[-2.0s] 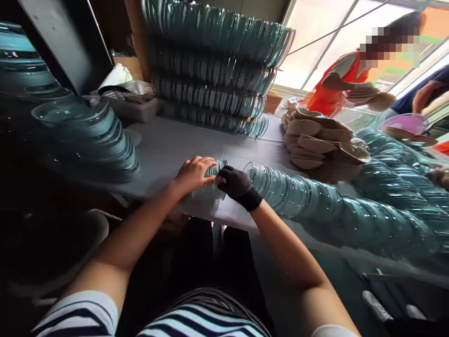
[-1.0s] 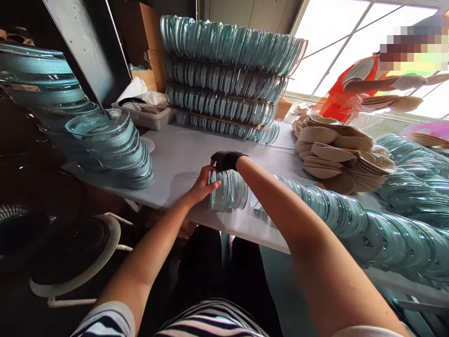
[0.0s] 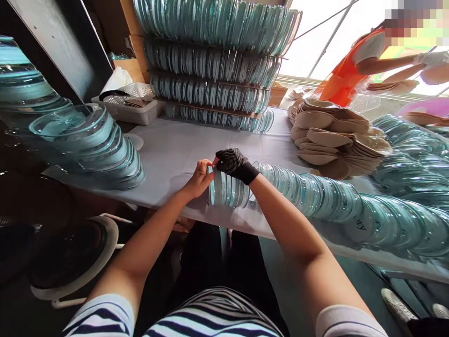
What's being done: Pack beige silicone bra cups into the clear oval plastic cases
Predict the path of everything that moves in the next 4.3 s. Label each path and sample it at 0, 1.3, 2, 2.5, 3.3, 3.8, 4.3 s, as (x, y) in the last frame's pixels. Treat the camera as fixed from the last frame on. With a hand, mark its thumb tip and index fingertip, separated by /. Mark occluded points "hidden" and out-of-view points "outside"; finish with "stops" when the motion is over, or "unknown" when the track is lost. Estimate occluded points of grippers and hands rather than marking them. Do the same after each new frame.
small stack of clear oval cases: (229, 187) (218, 172) (226, 174) stops
clear oval case with teal trim: (257, 176) (255, 182) (230, 195) (239, 212) (262, 266) (255, 248) (259, 238)
left hand: (213, 173)/(212, 167) (227, 187)/(237, 173) (232, 210)/(223, 188) (238, 225)/(227, 212) (201, 274)/(229, 197) (220, 258)/(238, 203) (238, 263)/(246, 226)
right hand: (218, 164)/(214, 164) (247, 185)/(259, 176) (283, 227)/(287, 216) (268, 236)/(269, 202) (270, 317)/(248, 291) (255, 281)/(241, 275) (256, 271)/(241, 260)

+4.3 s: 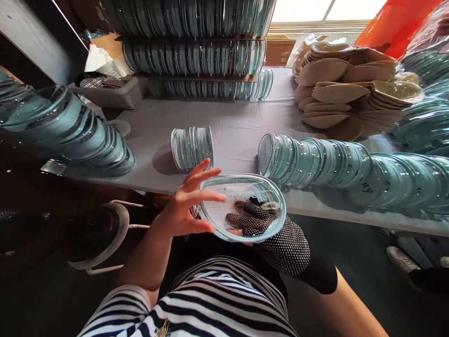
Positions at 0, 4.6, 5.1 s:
clear oval case with teal trim: (242, 208) hidden (246, 155)

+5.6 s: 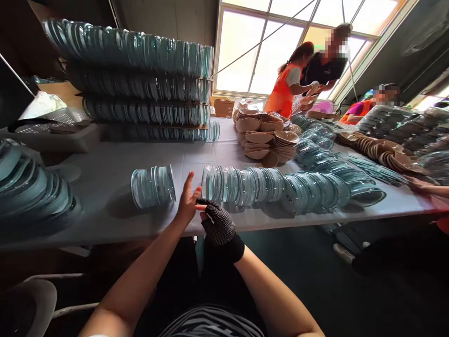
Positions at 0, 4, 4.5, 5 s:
clear oval case with teal trim: (154, 186) (157, 203) (150, 229) (160, 230)
left hand: (198, 189)/(193, 172) (167, 209)/(156, 206) unknown
right hand: (203, 213)/(193, 207) (204, 209)/(195, 198) (215, 304)/(177, 259) unknown

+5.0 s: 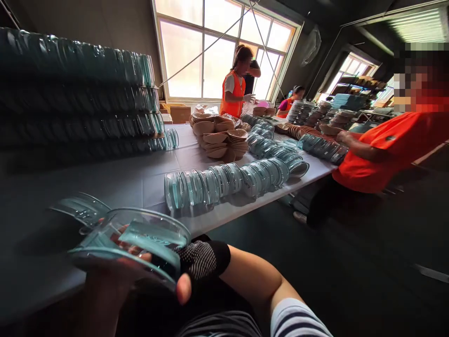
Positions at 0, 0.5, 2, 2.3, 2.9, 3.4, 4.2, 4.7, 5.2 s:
clear oval case with teal trim: (105, 252) (120, 251) (138, 246) (128, 234) (158, 226) (162, 226) (157, 231) (157, 240) (148, 262)

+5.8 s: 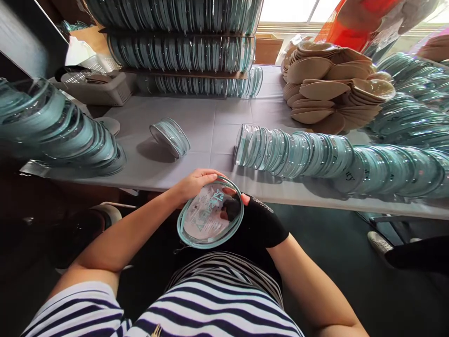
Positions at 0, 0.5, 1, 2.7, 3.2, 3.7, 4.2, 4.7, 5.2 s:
clear oval case with teal trim: (210, 213) (216, 213) (214, 209) (215, 229) (237, 169) (218, 180) (221, 180) (234, 194) (234, 196)
left hand: (222, 177)/(227, 180) (225, 177)/(231, 181) (224, 174)/(228, 176) (200, 215)/(207, 195) (193, 184)/(194, 177) (211, 183)/(224, 171) (222, 182)/(237, 178) (219, 182)/(243, 186) (241, 201)/(251, 193)
right hand: (238, 194)/(223, 191) (241, 194)/(224, 188) (243, 195)/(228, 186) (267, 188)/(254, 171) (255, 180)/(245, 168) (232, 194)/(234, 172) (230, 188)/(237, 175) (251, 183)/(251, 162) (242, 183)/(249, 158)

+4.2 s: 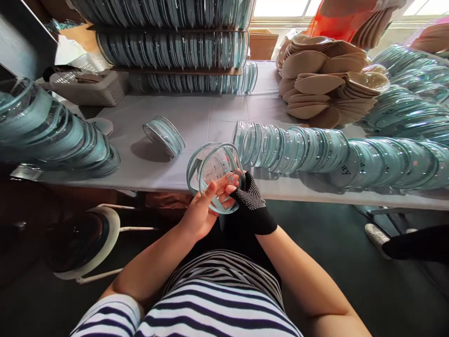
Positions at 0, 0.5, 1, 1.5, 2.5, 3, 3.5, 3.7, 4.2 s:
clear oval case with teal trim: (215, 178) (229, 191) (228, 193) (235, 194) (233, 199) (234, 203) (235, 215) (235, 219) (238, 212)
left hand: (215, 179)/(231, 175) (212, 179)/(238, 182) (235, 198)/(246, 190) (233, 198)/(229, 212) (228, 204)/(232, 184) (226, 201)/(238, 207) (217, 204)/(242, 202) (214, 203)/(239, 213) (207, 193)/(236, 201)
right hand: (225, 185)/(232, 172) (245, 179)/(245, 159) (236, 180)/(244, 154) (250, 181)/(252, 162) (248, 182)/(245, 168) (247, 185)/(246, 168) (254, 192)/(242, 179) (254, 195)/(244, 178) (255, 186)/(233, 189)

